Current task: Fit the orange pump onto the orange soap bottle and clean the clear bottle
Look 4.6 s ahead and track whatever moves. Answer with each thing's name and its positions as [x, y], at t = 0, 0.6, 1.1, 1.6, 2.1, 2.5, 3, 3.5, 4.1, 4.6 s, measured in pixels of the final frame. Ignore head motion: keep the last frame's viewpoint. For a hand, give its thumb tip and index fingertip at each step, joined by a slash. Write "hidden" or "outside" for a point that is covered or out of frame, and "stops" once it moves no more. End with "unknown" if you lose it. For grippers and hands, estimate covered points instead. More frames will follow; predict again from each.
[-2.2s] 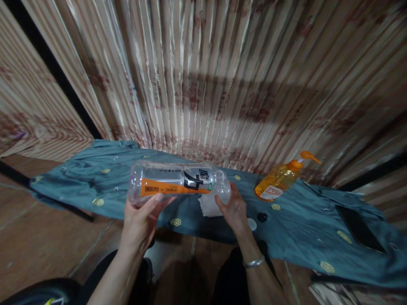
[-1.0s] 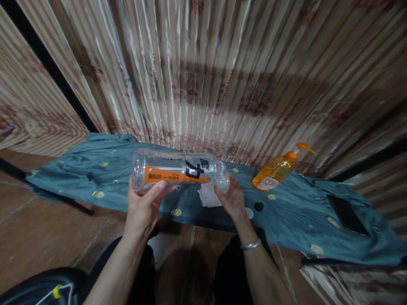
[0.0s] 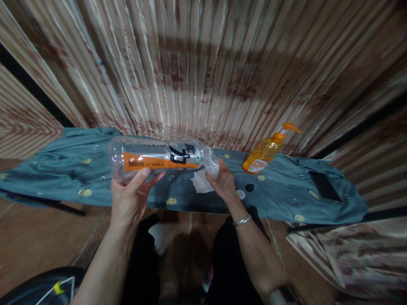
left hand: [153, 168]/[136, 155] [153, 167]/[135, 151] [153, 167]/[135, 152] [154, 167]/[136, 153] [154, 167]/[139, 158] [154, 166]/[140, 158] [155, 166]/[139, 156] [156, 166]/[141, 154] [160, 165]/[144, 154] [158, 164]/[146, 162]

